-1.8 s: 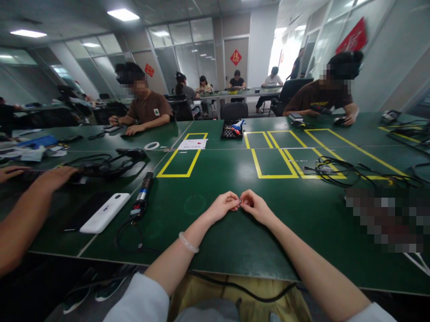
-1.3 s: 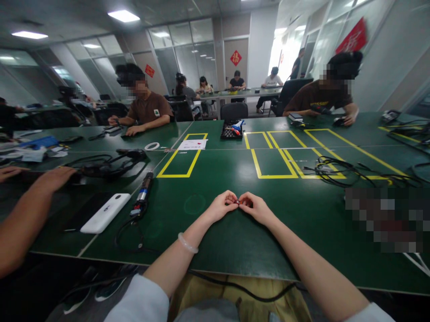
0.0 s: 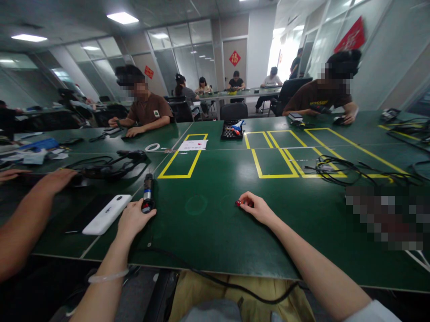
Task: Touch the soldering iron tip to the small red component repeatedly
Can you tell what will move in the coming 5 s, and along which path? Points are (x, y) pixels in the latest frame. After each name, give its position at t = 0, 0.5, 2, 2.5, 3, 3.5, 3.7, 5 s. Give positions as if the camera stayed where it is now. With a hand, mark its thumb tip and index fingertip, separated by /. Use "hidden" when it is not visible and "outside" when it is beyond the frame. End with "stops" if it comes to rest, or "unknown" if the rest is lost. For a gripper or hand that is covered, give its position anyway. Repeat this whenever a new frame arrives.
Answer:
black corded soldering tool with blue label: (148, 193) (207, 187) (222, 189) (162, 192) (148, 194) stops
left hand: (155, 208)/(145, 201) (212, 205)/(205, 192) (225, 208)/(218, 190) (166, 207)/(157, 196) (152, 208)/(143, 201) (213, 190)/(215, 190) (242, 197)/(243, 190) (241, 204)/(240, 199)

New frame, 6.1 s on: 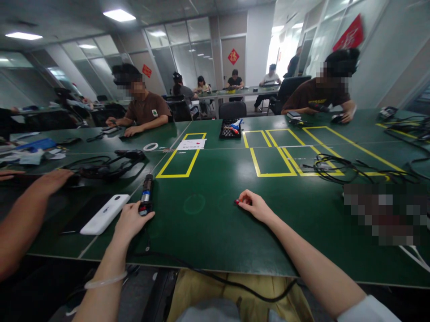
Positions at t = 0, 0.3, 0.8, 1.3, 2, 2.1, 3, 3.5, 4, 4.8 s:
black corded soldering tool with blue label: (146, 195) (171, 192) (230, 186) (232, 185) (202, 186) (188, 186) (144, 185) (142, 193) stops
left hand: (153, 211)/(143, 204) (178, 208)/(169, 202) (236, 207)/(229, 192) (239, 205)/(232, 189) (204, 202)/(198, 187) (189, 201)/(183, 189) (157, 194)/(154, 196) (242, 197)/(243, 194) (240, 201)/(237, 200) (239, 204)/(236, 199)

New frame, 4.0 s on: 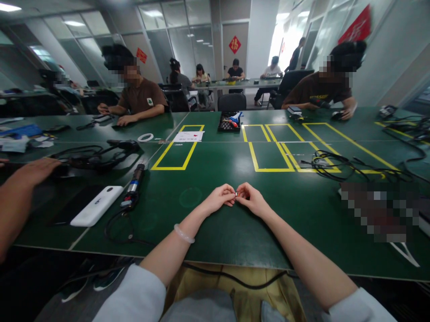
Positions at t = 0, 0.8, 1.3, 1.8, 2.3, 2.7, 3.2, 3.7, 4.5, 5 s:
black corded soldering tool with blue label: (134, 185) (134, 185) (134, 185) (132, 186) (173, 180) (228, 178) (233, 179) (227, 179) (145, 184) (144, 184)
left hand: (237, 196)/(234, 195) (237, 198)/(233, 194) (203, 188)/(203, 184) (136, 203)/(128, 193) (181, 197)/(173, 187) (234, 202)/(227, 183) (239, 202)/(232, 186) (229, 198)/(222, 182) (148, 200)/(138, 196) unknown

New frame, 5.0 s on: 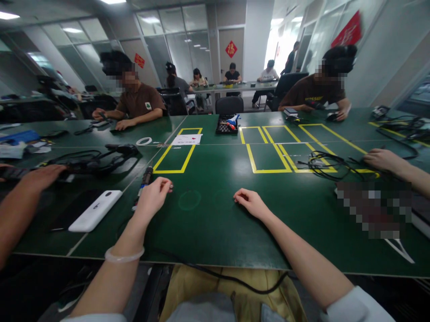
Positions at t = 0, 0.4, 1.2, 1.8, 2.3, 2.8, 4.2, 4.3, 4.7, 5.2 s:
black corded soldering tool with blue label: (144, 182) (144, 182) (144, 182) (144, 182) (166, 183) (183, 183) (232, 180) (228, 180) (188, 183) (139, 190)

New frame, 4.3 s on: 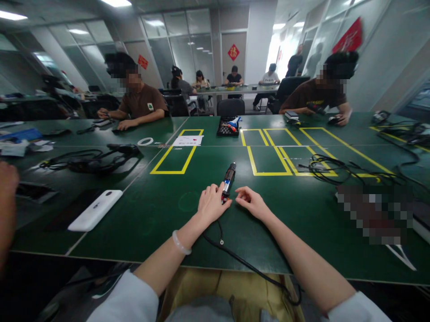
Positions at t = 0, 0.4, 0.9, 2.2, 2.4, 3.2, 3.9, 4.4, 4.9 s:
black corded soldering tool with blue label: (228, 182) (188, 184) (138, 191) (138, 191) (138, 191) (138, 191) (142, 190) (188, 186) (231, 185)
left hand: (230, 200)/(224, 183) (190, 198)/(183, 185) (142, 203)/(133, 194) (235, 199)/(235, 193) (234, 197)/(233, 196) (203, 199)/(206, 191) (147, 209)/(137, 198) (195, 202)/(187, 189) (235, 207)/(231, 186)

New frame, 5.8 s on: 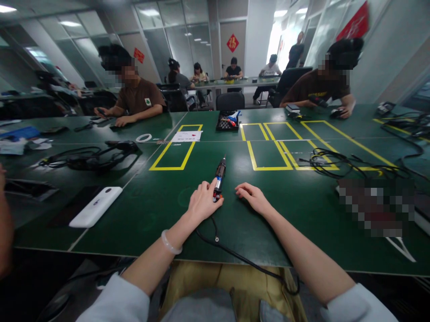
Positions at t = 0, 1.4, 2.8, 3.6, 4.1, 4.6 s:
black corded soldering tool with blue label: (219, 181) (132, 190) (132, 190) (131, 190) (179, 182) (224, 179)
left hand: (222, 199)/(217, 179) (212, 186)/(215, 186) (219, 199)/(220, 190) (135, 209)/(128, 197) (186, 200)/(179, 190) (232, 200)/(226, 183)
right hand: (239, 190)/(236, 191) (236, 194)/(234, 195) stops

